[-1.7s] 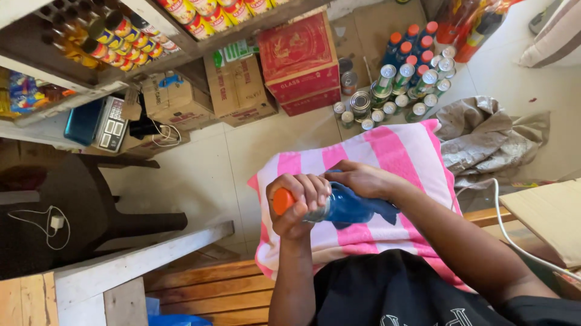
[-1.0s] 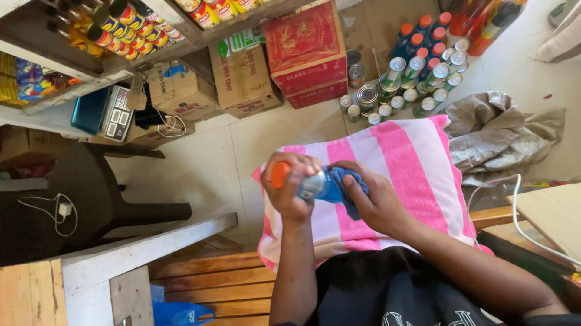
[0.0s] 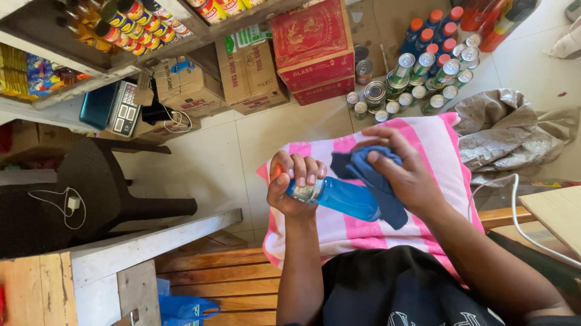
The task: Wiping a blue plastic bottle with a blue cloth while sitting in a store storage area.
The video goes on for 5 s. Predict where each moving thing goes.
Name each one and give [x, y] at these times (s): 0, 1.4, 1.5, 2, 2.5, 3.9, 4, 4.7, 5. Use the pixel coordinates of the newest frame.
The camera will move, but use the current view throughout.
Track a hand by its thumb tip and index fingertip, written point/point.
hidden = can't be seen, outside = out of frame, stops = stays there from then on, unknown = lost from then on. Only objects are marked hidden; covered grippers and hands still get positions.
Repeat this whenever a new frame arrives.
blue drink bottle with orange cap: [329, 192] [322, 194] [326, 194] [313, 198] [312, 197] [314, 200] [312, 199] [320, 198] [315, 199]
blue cloth: [374, 178] [366, 187] [363, 185] [373, 188] [387, 181] [360, 195] [365, 193] [365, 191] [365, 196]
left hand: [282, 177]/[286, 177] [289, 182]/[293, 180] [295, 185]/[298, 183] [257, 188]/[267, 185] [254, 190]/[264, 187] [273, 193]/[282, 189] [268, 194]/[278, 190] [292, 196]/[299, 192] [281, 195]/[290, 190]
right hand: [367, 161]/[361, 135] [351, 197]/[345, 164] [346, 197]/[340, 165] [363, 198]/[350, 167] [367, 185]/[367, 166] [346, 205]/[339, 182] [351, 204]/[345, 184] [342, 200]/[344, 178] [348, 208]/[348, 186]

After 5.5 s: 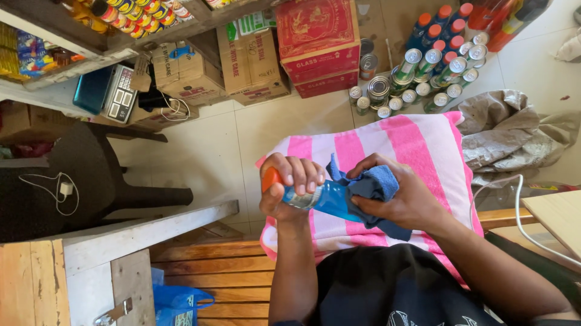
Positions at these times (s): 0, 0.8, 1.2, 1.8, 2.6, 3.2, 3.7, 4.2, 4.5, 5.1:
blue drink bottle with orange cap: [320, 195] [328, 198] [330, 200] [317, 196] [310, 201] [319, 201] [327, 210] [329, 192] [322, 187] [317, 187]
blue cloth: [371, 190] [369, 187] [367, 185] [379, 189] [385, 186] [388, 182] [391, 174] [376, 161] [346, 158] [327, 142]
left hand: [277, 189]/[288, 184] [307, 200]/[311, 194] [313, 203]/[316, 197] [268, 194]/[282, 189] [234, 193]/[257, 191] [285, 188]/[297, 188] [363, 185]/[355, 135] [330, 162]/[326, 138] [306, 162]/[302, 135] [299, 168]/[296, 129]
right hand: [352, 204]/[353, 178] [348, 194]/[349, 176] [349, 193]/[348, 173] [363, 202]/[361, 180] [374, 173]/[366, 155] [415, 156]/[385, 139] [427, 146]/[387, 134] [404, 145]/[374, 113] [397, 130]/[367, 124] [349, 157]/[350, 135]

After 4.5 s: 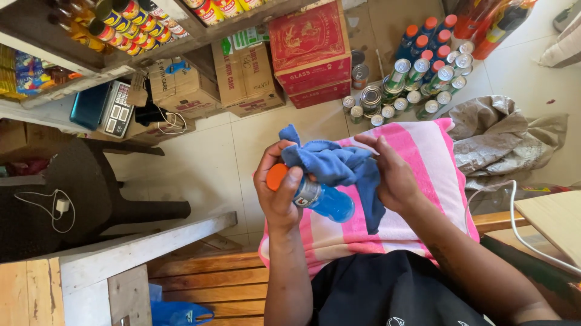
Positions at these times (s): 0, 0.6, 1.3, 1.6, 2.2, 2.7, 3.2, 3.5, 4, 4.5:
blue drink bottle with orange cap: [315, 195] [310, 196] [310, 199] [312, 196] [301, 186] [313, 213] [331, 200] [331, 199] [323, 199] [319, 194]
blue cloth: [338, 166] [318, 151] [345, 126] [324, 145] [328, 154] [365, 152] [337, 143] [350, 140] [364, 137] [364, 138]
left hand: [298, 171]/[293, 144] [291, 178]/[287, 139] [291, 171]/[289, 124] [288, 166]/[289, 120] [266, 151]/[259, 107] [308, 174]/[327, 158] [321, 165]/[323, 152] [320, 165]/[318, 156] [320, 168]/[316, 145] [327, 162]/[316, 145]
right hand: [386, 137]/[358, 132] [341, 164]/[341, 143] [393, 109]/[377, 90] [347, 152]/[339, 132] [370, 169]/[338, 142] [370, 125]/[359, 119] [358, 141]/[349, 142] [387, 108]/[375, 111] [403, 92]/[394, 83] [413, 87]/[401, 82]

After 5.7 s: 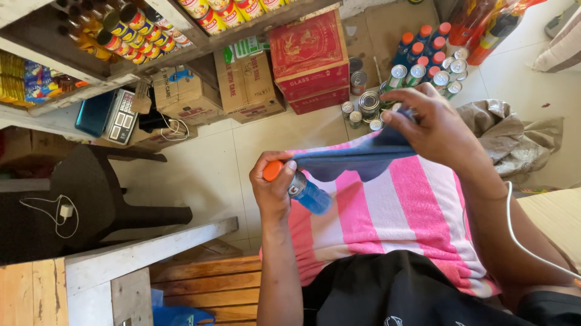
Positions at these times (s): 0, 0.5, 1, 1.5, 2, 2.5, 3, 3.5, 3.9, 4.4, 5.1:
blue drink bottle with orange cap: [302, 190] [293, 191] [292, 212] [298, 204] [324, 207] [312, 199] [304, 198] [314, 199] [294, 203] [337, 174] [314, 192]
blue cloth: [354, 157] [340, 153] [380, 156] [383, 166] [398, 162] [376, 142] [358, 135] [380, 116] [413, 140] [376, 171] [343, 149]
left hand: [292, 166]/[290, 158] [279, 170]/[275, 164] [293, 190]/[293, 182] [289, 173]/[291, 154] [330, 182]/[329, 132] [319, 180]/[320, 144] [307, 179]/[301, 142] [320, 180]/[312, 146] [323, 179]/[312, 174] [371, 165]/[364, 139] [334, 154]/[326, 156]
right hand: [388, 116]/[385, 99] [393, 154]/[382, 145] [407, 125]/[390, 122] [411, 137]/[382, 125] [420, 129]/[395, 115] [421, 129]/[403, 117] [416, 102]/[414, 88] [441, 87]/[434, 81] [474, 113]/[482, 96] [369, 150]/[374, 99] [360, 148]/[362, 145]

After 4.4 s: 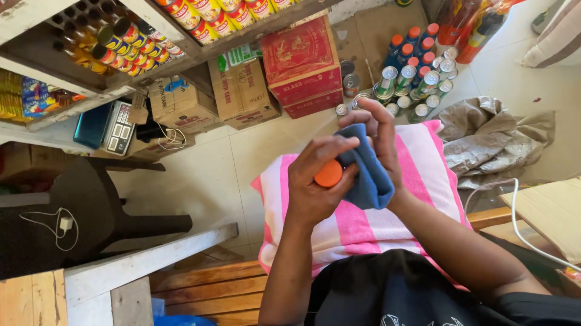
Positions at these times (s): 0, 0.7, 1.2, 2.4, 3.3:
blue drink bottle with orange cap: [329, 175] [308, 194] [303, 192] [316, 210] [323, 204]
blue cloth: [367, 170] [335, 151] [330, 158] [347, 152] [347, 173]
left hand: [361, 165]/[353, 140] [327, 156]/[319, 158] [293, 146]/[288, 142] [328, 187]/[325, 156] [339, 176]/[336, 153]
right hand: [359, 150]/[363, 102] [353, 150]/[354, 147] [356, 177]/[355, 171] [367, 168]/[359, 135] [346, 185]/[348, 161]

